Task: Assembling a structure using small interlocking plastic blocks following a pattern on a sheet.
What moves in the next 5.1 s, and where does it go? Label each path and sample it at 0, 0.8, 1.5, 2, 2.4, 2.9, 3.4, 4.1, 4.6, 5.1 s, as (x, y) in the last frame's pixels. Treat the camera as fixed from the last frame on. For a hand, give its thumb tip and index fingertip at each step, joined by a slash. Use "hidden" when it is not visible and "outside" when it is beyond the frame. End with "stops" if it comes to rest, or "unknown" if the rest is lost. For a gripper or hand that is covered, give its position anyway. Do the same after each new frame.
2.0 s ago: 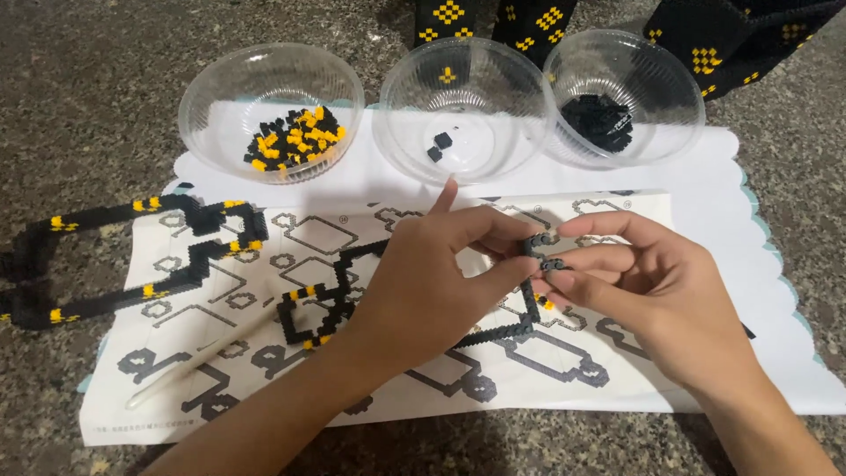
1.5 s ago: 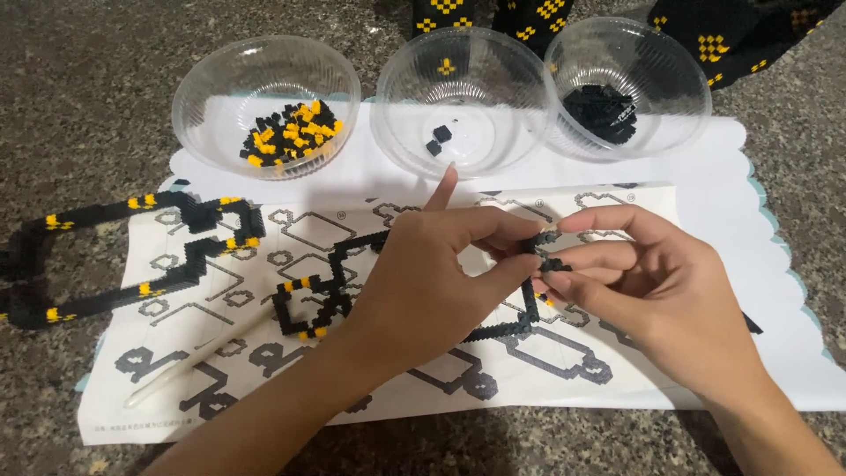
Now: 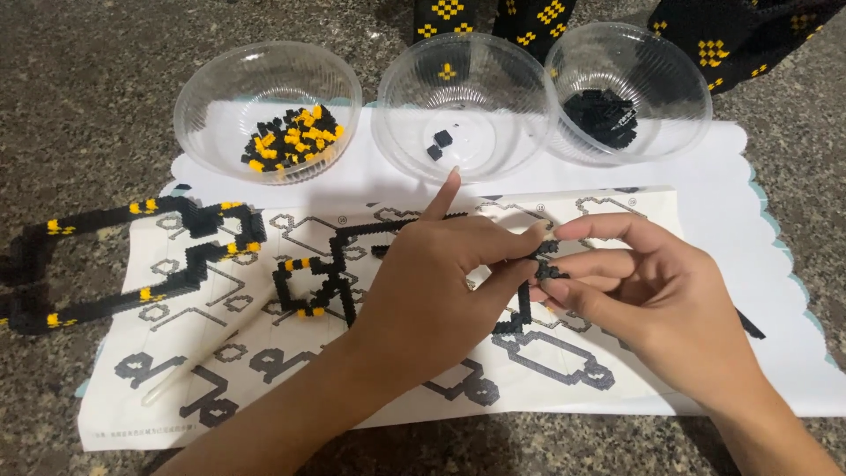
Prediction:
black rectangular block frame with yellow-accented loop: (418, 280) (415, 279) (415, 279) (415, 280) (414, 279) (413, 284) (408, 283) (414, 294) (419, 297) (422, 301)
right hand: (567, 288)/(556, 237) (562, 288)/(554, 235) (564, 287)/(556, 232) (562, 289)/(557, 235) (563, 288)/(546, 258) (548, 283)/(541, 267) (545, 282)/(534, 265) (546, 282)/(542, 266) (550, 276)/(537, 258) (553, 280)/(548, 264)

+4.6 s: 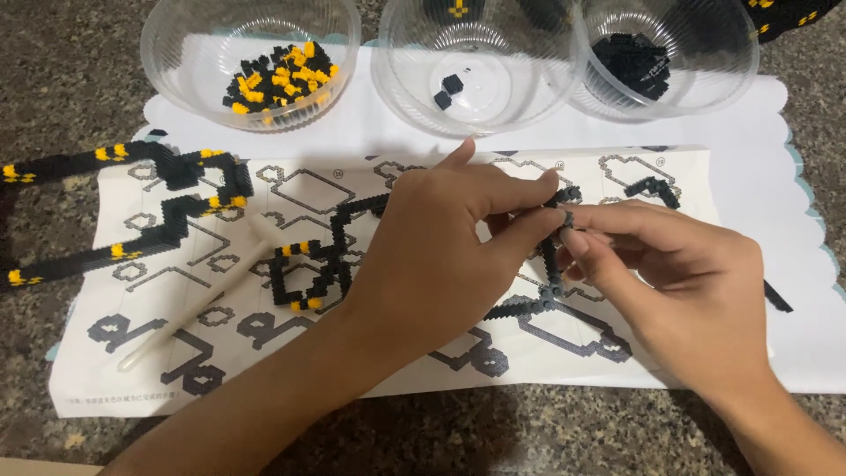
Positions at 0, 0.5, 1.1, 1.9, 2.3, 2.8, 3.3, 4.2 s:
black rectangular block frame with yellow-accented loop: (428, 259) (432, 263) (432, 265) (408, 268) stops
small black block: (568, 196) (573, 193) (572, 194) (593, 222) (593, 236) (579, 227) (566, 235) (555, 218)
small black block: hidden hidden hidden hidden hidden (590, 230) (586, 233) (572, 223)
left hand: (558, 217)/(565, 189) (562, 217)/(566, 182) (564, 214)/(566, 185) (522, 242)/(530, 211) (572, 234)/(594, 189) (584, 246)/(596, 190) (579, 243)/(598, 194) (561, 232)/(577, 195)
right hand: (577, 239)/(562, 218) (580, 243)/(574, 225) (578, 241)/(576, 227) (616, 225)/(593, 205) (608, 235)/(605, 218) (601, 240)/(593, 193) (592, 246)/(589, 192) (583, 240)/(573, 198)

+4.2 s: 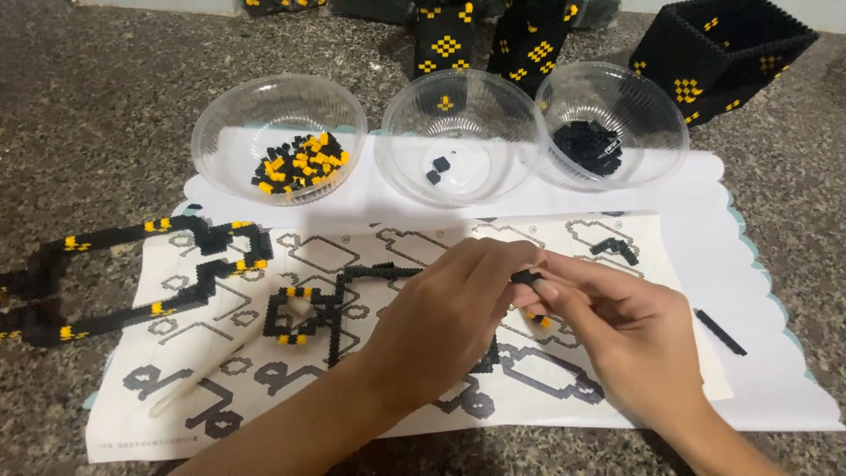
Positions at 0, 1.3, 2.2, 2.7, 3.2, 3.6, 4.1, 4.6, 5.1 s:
small black block: (522, 276) (484, 250) (436, 211) (455, 231) (506, 273) (511, 282) (426, 190) (391, 160) hidden
small black block: (534, 280) (561, 270) (555, 275) (562, 281) stops
left hand: (526, 288)/(534, 260) (492, 253)/(495, 245) (440, 216)/(450, 198) (450, 240)/(466, 214) (493, 274)/(502, 259) (480, 285)/(518, 265) (428, 188)/(411, 145) (387, 163)/(367, 129) (402, 231)/(420, 226)
right hand: (548, 294)/(539, 259) (579, 276)/(560, 275) (561, 284)/(547, 272) (534, 307)/(516, 276) (528, 298)/(509, 281) (531, 295)/(508, 295) (488, 322)/(483, 266) (510, 325)/(497, 308) (471, 287)/(460, 286)

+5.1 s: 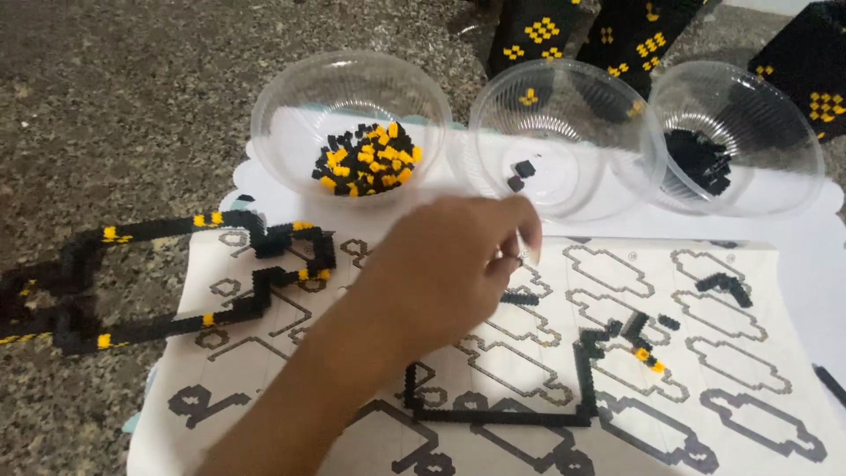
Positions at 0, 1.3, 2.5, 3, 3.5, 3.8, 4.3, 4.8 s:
black rectangular block frame with yellow-accented loop: (489, 357) (515, 375) (519, 381) (511, 377) (498, 372) stops
small black block: hidden (564, 310) (550, 290) (547, 300) (545, 309) (547, 310) (542, 304) (541, 303)
left hand: (503, 256)/(527, 253) (530, 353)/(535, 312) (537, 296)/(552, 275) (540, 311)/(567, 310) (491, 310)/(530, 291) (496, 309)/(535, 287) (517, 299)/(537, 290) (519, 298)/(537, 288)
right hand: (594, 337)/(576, 332) (592, 316)/(574, 294) (601, 288)/(579, 261) (580, 321)/(564, 302) (564, 328)/(559, 275) (558, 330)/(556, 279) (562, 324)/(564, 273) (562, 320)/(561, 276)

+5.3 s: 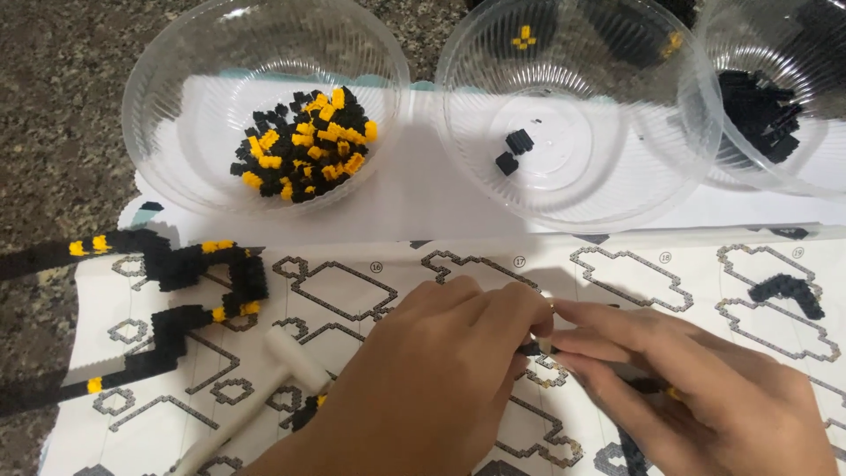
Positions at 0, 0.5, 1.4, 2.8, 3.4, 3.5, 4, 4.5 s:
black rectangular block frame with yellow-accented loop: (486, 423) (487, 421) (481, 449) (495, 444) (496, 447) (496, 447) (501, 450) (505, 450)
small black block: (535, 348) (534, 347) (563, 384) (587, 377) (599, 380) (599, 379) (608, 387) (617, 389)
left hand: (505, 342)/(530, 328) (499, 348)/(538, 329) (540, 395)/(557, 363) (557, 398)/(566, 356) (549, 399)/(570, 365) (555, 401)/(569, 365) (555, 395)/(572, 377) (571, 412)/(588, 387)
right hand: (574, 372)/(564, 311) (561, 368)/(553, 318) (599, 380)/(590, 292) (611, 393)/(618, 261) (621, 402)/(651, 216) (620, 400)/(650, 216) (605, 414)/(629, 220) (606, 409)/(657, 215)

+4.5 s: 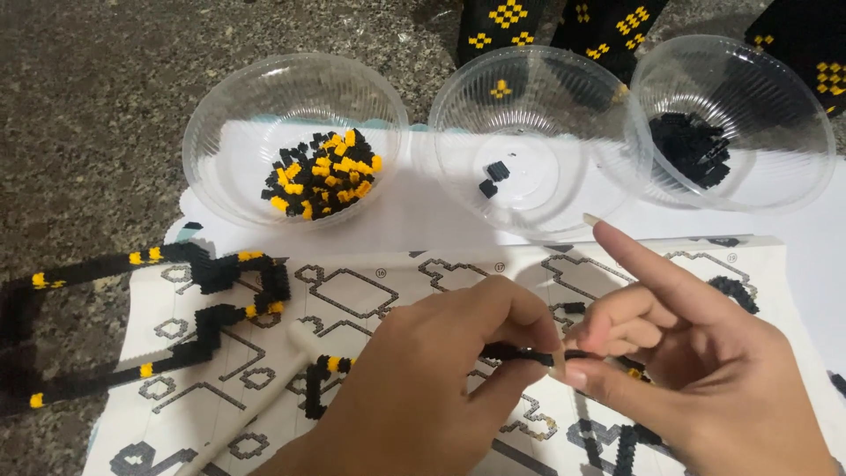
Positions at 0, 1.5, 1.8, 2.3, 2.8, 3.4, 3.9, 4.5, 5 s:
black rectangular block frame with yellow-accented loop: (489, 418) (504, 419) (504, 423) (500, 427) (496, 450) (538, 444) (547, 454) stops
small white plastic mallet: (252, 410) (252, 410) (252, 410) (252, 410) (252, 410) (225, 425) (483, 391) (456, 386) (457, 379)
left hand: (533, 369)/(542, 345) (546, 365)/(543, 349) (542, 367)/(535, 346) (539, 370)/(536, 347) (509, 391)/(534, 370) (249, 469)/(226, 419) (473, 470)/(512, 387) (469, 460)/(511, 366) outside/(476, 366)
right hand: (567, 378)/(599, 225) (579, 371)/(585, 252) (576, 377)/(580, 255) (577, 380)/(583, 251) (561, 369)/(538, 295) (579, 369)/(553, 301) (590, 368)/(560, 293) stops

